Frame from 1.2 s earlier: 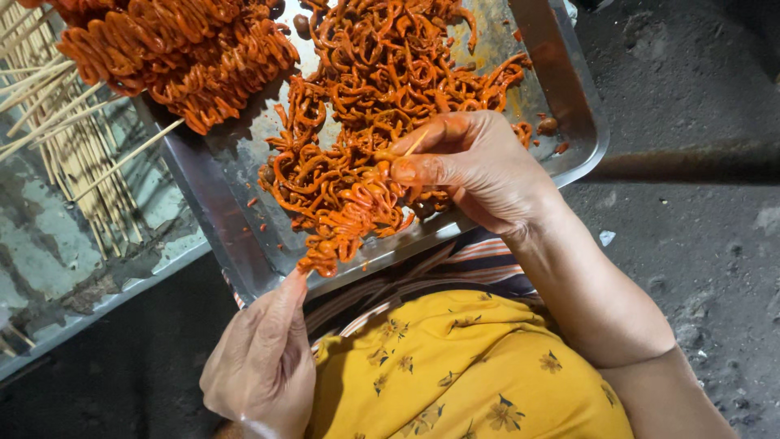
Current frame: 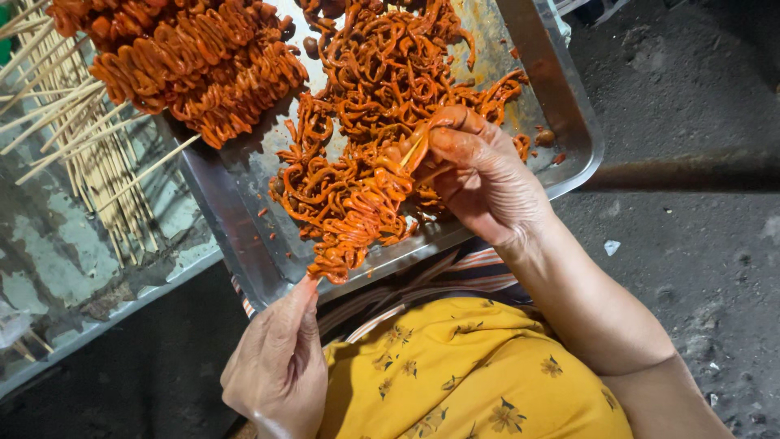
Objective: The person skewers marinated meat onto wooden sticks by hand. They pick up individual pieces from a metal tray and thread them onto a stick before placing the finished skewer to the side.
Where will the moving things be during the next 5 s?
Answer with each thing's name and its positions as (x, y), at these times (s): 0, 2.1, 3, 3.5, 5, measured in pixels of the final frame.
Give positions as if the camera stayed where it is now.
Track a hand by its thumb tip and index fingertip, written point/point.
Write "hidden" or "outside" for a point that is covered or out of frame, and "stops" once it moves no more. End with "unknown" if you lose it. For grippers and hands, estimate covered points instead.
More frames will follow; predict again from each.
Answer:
wooden skewer full of marinated intestines: (363, 215) (366, 192) (364, 206) (369, 210) (356, 215)
right hand: (447, 140)/(442, 123) (422, 155)/(414, 136) (438, 142)/(420, 127) (441, 138)/(425, 134) (428, 146)/(413, 135)

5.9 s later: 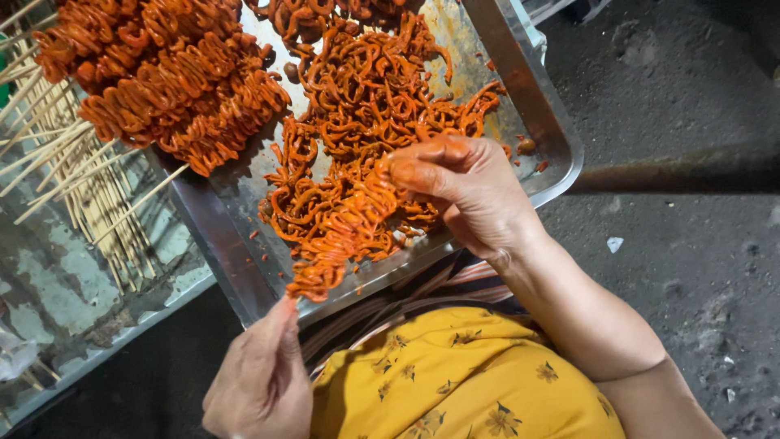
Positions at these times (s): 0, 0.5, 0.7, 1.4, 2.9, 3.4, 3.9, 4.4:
wooden skewer full of marinated intestines: (349, 227) (343, 212) (347, 211) (371, 212) (152, 70) stops
left hand: (292, 312)/(284, 298) (296, 297)/(285, 286) (297, 296)/(284, 285) (312, 295)/(302, 285) (19, 144)/(23, 128) outside (76, 252)/(67, 248) (81, 209)/(80, 200)
right hand: (414, 169)/(406, 158) (408, 175)/(389, 179) (408, 175)/(393, 171) (430, 171)/(423, 180) (394, 219)/(374, 197) (380, 215)/(377, 202) (387, 199)/(388, 182) (385, 206)/(384, 187)

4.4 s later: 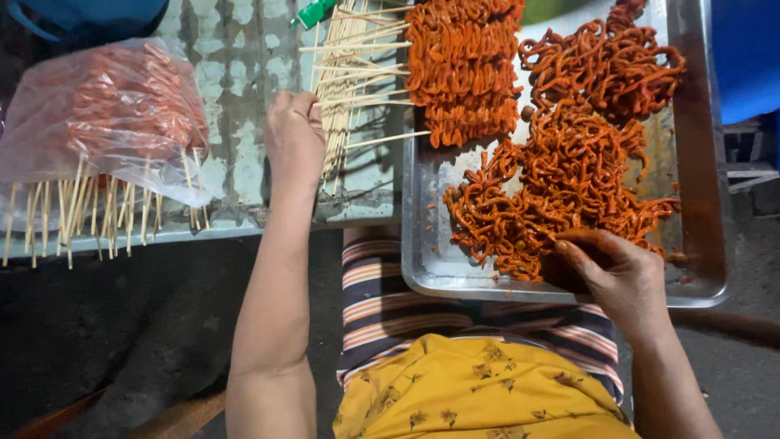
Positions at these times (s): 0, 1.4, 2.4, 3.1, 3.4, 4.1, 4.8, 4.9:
thin wooden skewer: hidden (507, 260) (503, 255) (524, 254) (518, 259) (523, 260) (519, 261) (516, 262)
orange marinated intestine strand: hidden (603, 241) (611, 233) (599, 234) (595, 234) (600, 220) (586, 217) (581, 216)
left hand: (311, 107)/(314, 100) (473, 285)/(486, 265) (493, 268)/(497, 262) (505, 271)/(520, 246) stops
right hand: (561, 240)/(565, 226) (617, 226)/(604, 214) (633, 220)/(613, 207) (616, 223)/(601, 212) (613, 226)/(599, 216) (612, 235)/(609, 214) (615, 213)/(606, 203) (611, 215)/(597, 207)

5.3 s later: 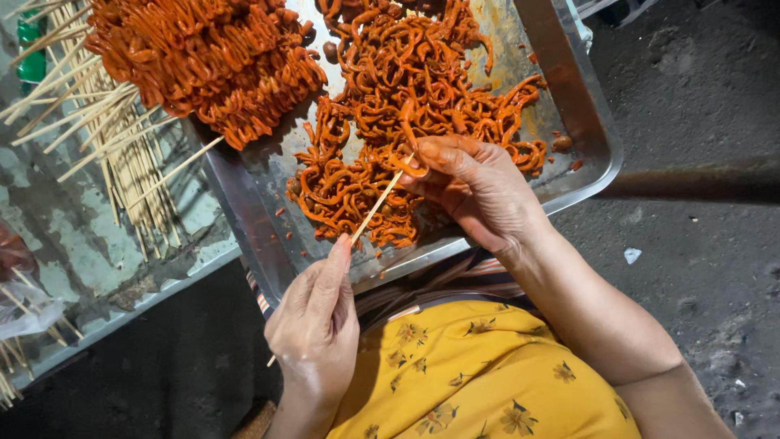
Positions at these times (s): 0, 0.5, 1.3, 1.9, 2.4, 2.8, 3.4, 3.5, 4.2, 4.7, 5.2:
thin wooden skewer: (345, 252) (340, 256) (336, 267) (331, 260) (331, 256) (331, 255) (343, 253) (343, 253) (344, 251) (276, 237) (280, 236)
orange marinated intestine strand: (413, 163) (403, 166) (411, 190) (395, 178) (395, 177) (393, 174) (406, 178) (404, 182) (408, 154) (278, 223) (285, 220)
left hand: (339, 275)/(340, 240) (335, 280)/(340, 243) (336, 289)/(338, 257) (328, 272)/(324, 249) (329, 267)/(323, 245) (325, 270)/(321, 247) (335, 272)/(332, 246) (335, 272)/(333, 246) (333, 278)/(327, 254) (272, 281)/(258, 268) (275, 272)/(269, 258)
right hand: (437, 149)/(424, 146) (426, 164)/(416, 157) (402, 158)/(385, 146) (429, 155)/(423, 146) (424, 160)/(419, 147) (422, 158)/(422, 145) (425, 170)/(422, 160) (416, 171)/(416, 160) (416, 150)/(394, 140) (425, 170)/(421, 136) (457, 161)/(455, 141)

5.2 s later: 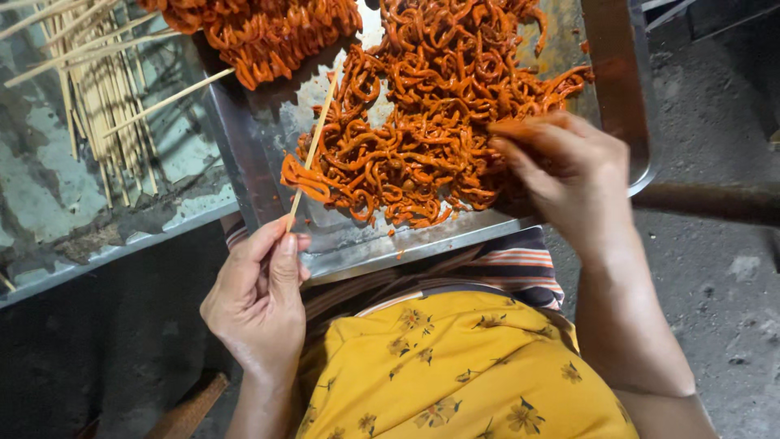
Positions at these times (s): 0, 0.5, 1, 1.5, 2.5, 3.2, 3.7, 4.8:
thin wooden skewer: (297, 198) (300, 204) (300, 204) (303, 196) (299, 206) (295, 209) (293, 216) (349, 224)
orange marinated intestine strand: (305, 180) (307, 186) (306, 189) (306, 188) (306, 190) (299, 199) (301, 199) (369, 201)
left hand: (287, 237)/(282, 220) (291, 244)/(283, 224) (289, 247)/(282, 227) (288, 244)/(281, 226) (284, 250)/(277, 230) (281, 256)/(275, 236) (281, 255)/(273, 237) (333, 249)/(329, 230)
right hand: (500, 146)/(503, 124) (488, 154)/(492, 133) (591, 135)/(589, 130) (569, 111)/(572, 86) (543, 137)/(548, 113) (458, 240)/(423, 203) (497, 182)/(490, 149) (525, 143)/(525, 118)

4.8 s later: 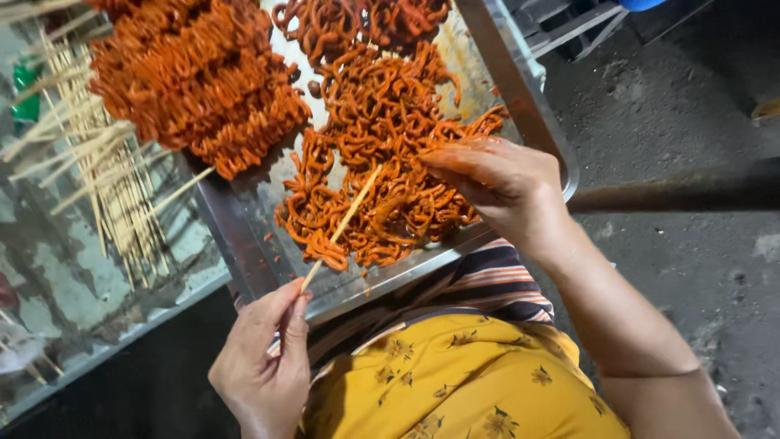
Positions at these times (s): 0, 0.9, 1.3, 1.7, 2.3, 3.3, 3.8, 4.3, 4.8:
thin wooden skewer: (311, 274) (321, 270) (331, 268) (326, 269) (325, 270) (326, 267) (335, 266) (327, 263) (329, 262)
orange marinated intestine strand: (325, 251) (336, 252) (345, 251) (341, 253) (341, 251) (341, 249) (353, 243) stops
orange marinated intestine strand: (423, 168) (414, 169) (412, 172) (409, 182) (390, 172) (427, 172) (413, 178) (407, 187) (406, 186)
left hand: (300, 299)/(293, 283) (312, 301)/(303, 280) (312, 301)/(310, 280) (305, 307)/(303, 281) (311, 302)/(307, 282) (314, 289)/(305, 272) (320, 290)/(316, 270) (307, 287)/(307, 264) (313, 291)/(311, 268)
right hand: (448, 177)/(440, 157) (429, 160)/(421, 146) (424, 162)/(415, 149) (420, 167)/(407, 158) (414, 181)/(399, 162) (456, 168)/(452, 159) (437, 163)/(426, 151) (432, 174)/(426, 159) (427, 162)/(418, 147)

